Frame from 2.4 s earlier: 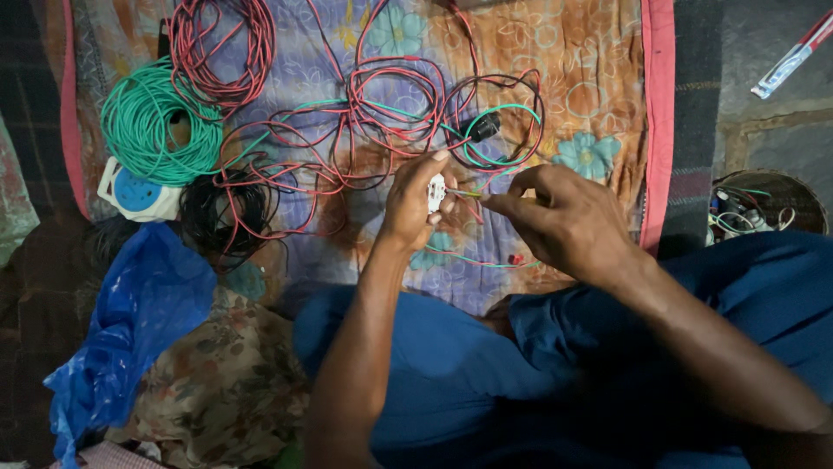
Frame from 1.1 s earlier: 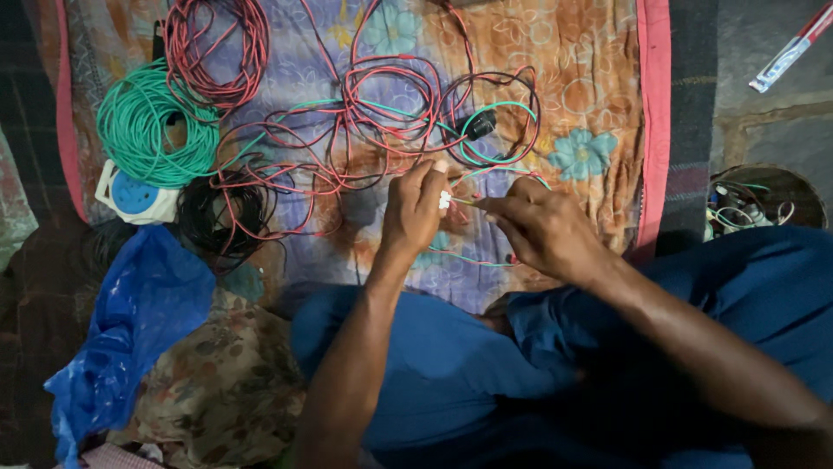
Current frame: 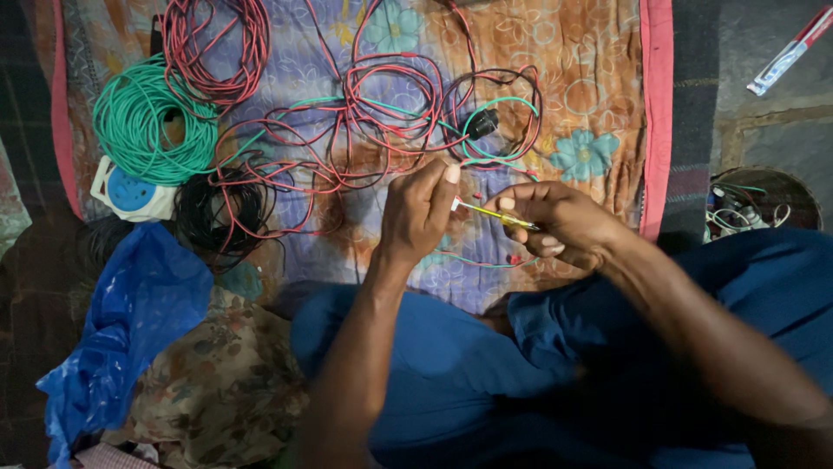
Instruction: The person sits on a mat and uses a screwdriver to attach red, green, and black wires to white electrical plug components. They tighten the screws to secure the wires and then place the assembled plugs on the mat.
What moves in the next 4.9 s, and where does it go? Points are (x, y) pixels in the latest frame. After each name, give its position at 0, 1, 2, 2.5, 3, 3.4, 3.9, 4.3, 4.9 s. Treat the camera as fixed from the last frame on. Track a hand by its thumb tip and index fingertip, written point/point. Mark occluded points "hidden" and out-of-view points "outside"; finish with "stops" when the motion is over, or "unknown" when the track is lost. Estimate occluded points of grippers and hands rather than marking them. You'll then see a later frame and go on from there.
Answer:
yellow screwdriver: (501, 216) (491, 195) (497, 204) (490, 210) (493, 211) hidden hidden hidden (651, 202)
white plug component: (453, 205) (437, 192) (446, 194) (453, 203) (463, 200) hidden hidden hidden (571, 1)
white plug component: hidden hidden hidden hidden hidden hidden (438, 203) (449, 218) (413, 202)
short twisted red and green wire: (497, 266) (497, 266) (497, 266) (497, 266) (497, 266) (497, 266) (565, 265) (580, 242) (608, 206)
tangled red and black wire: (394, 104) (394, 104) (394, 104) (394, 104) (394, 104) (394, 104) (419, 102) (405, 110) (410, 95)
loose green wire: (388, 107) (388, 107) (388, 107) (388, 107) (388, 107) (388, 107) (411, 86) (408, 99) (486, 118)
left hand: (451, 168)/(449, 185) (439, 153)/(449, 182) (448, 159)/(452, 183) (453, 167)/(456, 187) (464, 167)/(457, 180) (456, 155)/(449, 156) (432, 146)/(434, 144) (428, 142)/(421, 126) (378, 76)/(383, 64)
right hand: (506, 203)/(499, 216) (509, 212)/(485, 197) (513, 231)/(483, 206) (499, 219)/(492, 206) (511, 204)/(503, 207) (521, 229)/(511, 207) (523, 262)/(512, 237) (542, 247)/(533, 226) (638, 164)/(631, 143)

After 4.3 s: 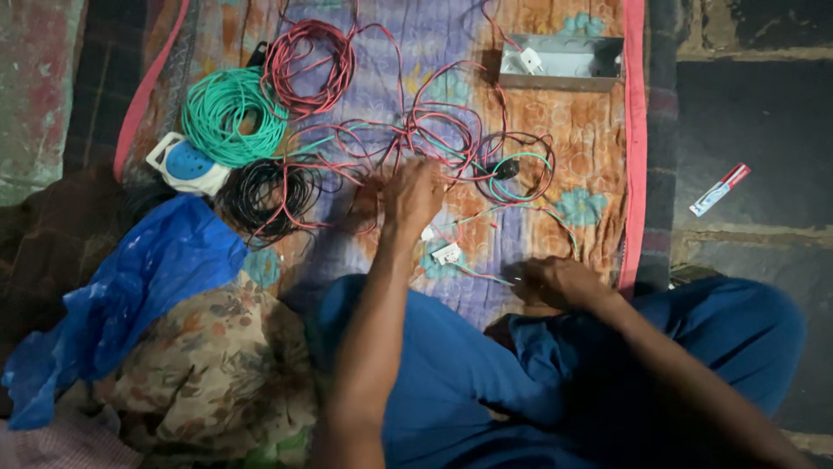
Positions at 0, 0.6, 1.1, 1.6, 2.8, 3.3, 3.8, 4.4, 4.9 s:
yellow screwdriver: hidden (624, 216) (623, 206) hidden (599, 187) stops
white plug component: hidden (561, 93) (485, 150) (501, 151) hidden (471, 133) stops
white plug component: (446, 254) (427, 222) (445, 212) stops
short twisted red and green wire: (573, 244) (596, 209) (614, 184) (593, 181) (674, 404) stops
tangled red and black wire: (440, 141) (440, 136) outside (470, 8) outside outside outside outside outside
loose green wire: (436, 141) (490, 170) outside (379, 39) (286, 117) (201, 139) (326, 52) (438, 89) (405, 87)
left hand: (441, 182)/(437, 169) (406, 128)/(411, 121) outside (311, 25)/outside (160, 201)/(164, 181) outside (177, 228)/(165, 209) (452, 109)/(443, 86) (378, 182)/(391, 142)
right hand: (526, 287)/(518, 269) (607, 212)/(601, 198) (621, 201)/(612, 191) (585, 192)/(585, 185) (394, 146)/(417, 55) (437, 46)/(428, 45) outside (459, 74)/(458, 58) (474, 83)/(473, 70)

